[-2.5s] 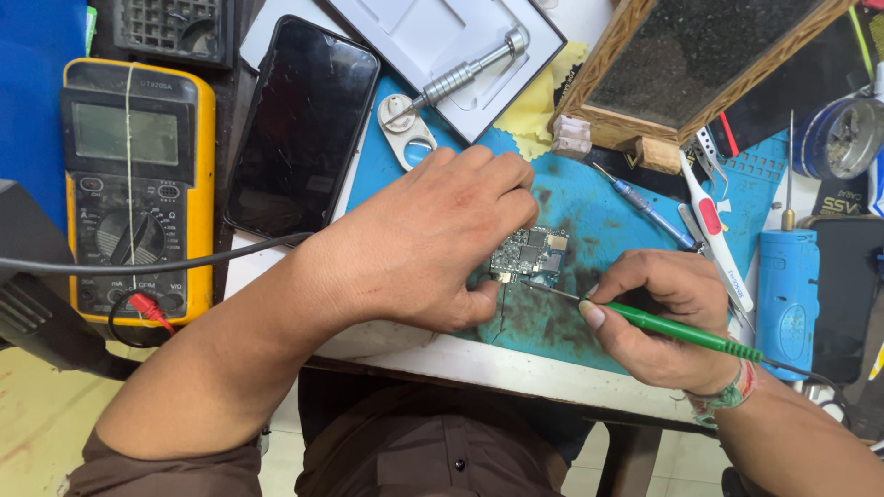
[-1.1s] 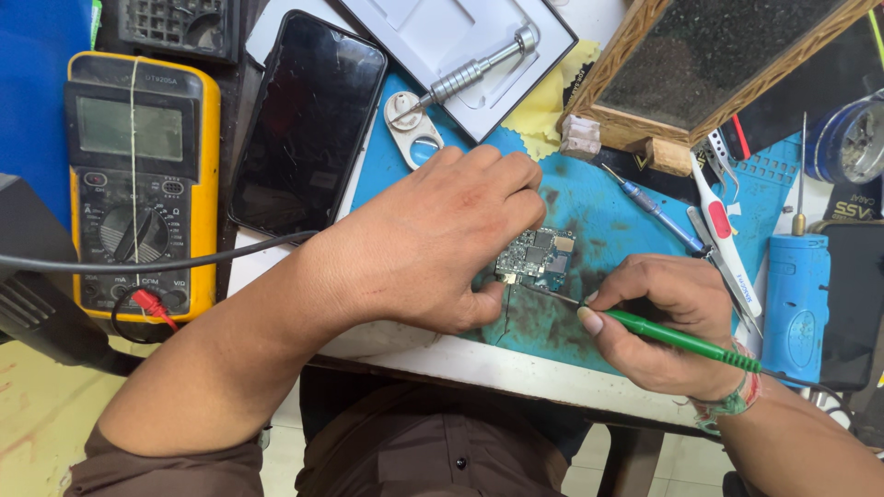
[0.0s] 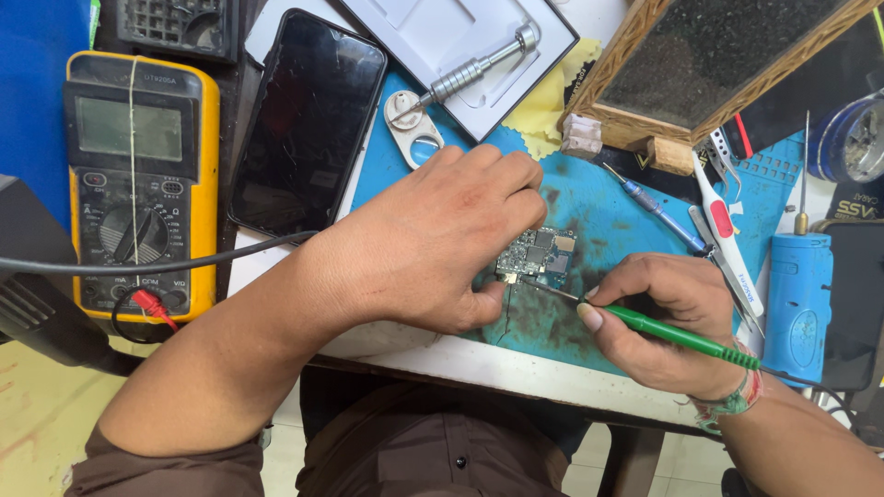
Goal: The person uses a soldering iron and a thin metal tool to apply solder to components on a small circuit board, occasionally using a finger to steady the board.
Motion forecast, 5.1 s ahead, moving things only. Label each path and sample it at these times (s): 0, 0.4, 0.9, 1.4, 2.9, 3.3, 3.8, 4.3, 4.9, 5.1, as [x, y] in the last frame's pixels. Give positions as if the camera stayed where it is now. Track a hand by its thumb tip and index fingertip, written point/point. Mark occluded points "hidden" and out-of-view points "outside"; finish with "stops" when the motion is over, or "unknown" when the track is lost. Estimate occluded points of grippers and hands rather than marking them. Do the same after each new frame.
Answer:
green soldering iron: [651, 326] [652, 325] [652, 325] [650, 330] [654, 326] [652, 326] [691, 310] [671, 301] [665, 318] [656, 330]
right hand: [588, 311]/[602, 305] [589, 309]/[603, 303] [588, 309]/[604, 304] [585, 314]/[600, 307] [591, 308]/[606, 304] [591, 309]/[605, 305] [635, 280]/[649, 277] [619, 261]/[633, 252] [612, 301]/[627, 284] [602, 311]/[614, 299]

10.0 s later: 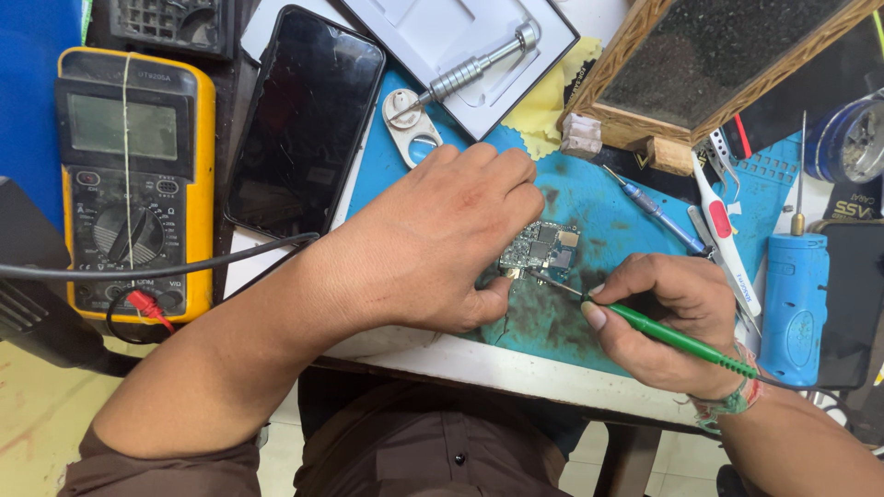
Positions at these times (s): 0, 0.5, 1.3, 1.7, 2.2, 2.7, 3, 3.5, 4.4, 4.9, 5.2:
green soldering iron: [649, 326] [646, 333] [651, 330] [654, 331] [679, 327] [710, 328] [677, 326] [660, 328] stops
small circuit board: [537, 250] [537, 251] [538, 251] [538, 249] [533, 254] [528, 263] [519, 258] [519, 265] stops
left hand: [499, 287]/[515, 215] [498, 288]/[515, 217] [497, 287]/[515, 215] [498, 287]/[515, 215] [505, 289]/[499, 223] [492, 310]/[556, 226] [507, 303]/[518, 206] [499, 301]/[514, 256] stops
right hand: [593, 307]/[607, 303] [592, 313]/[604, 307] [595, 310]/[606, 306] [596, 312]/[607, 309] [624, 307]/[634, 305] [653, 306]/[663, 302] [625, 308]/[635, 306] [605, 310]/[620, 310] stops

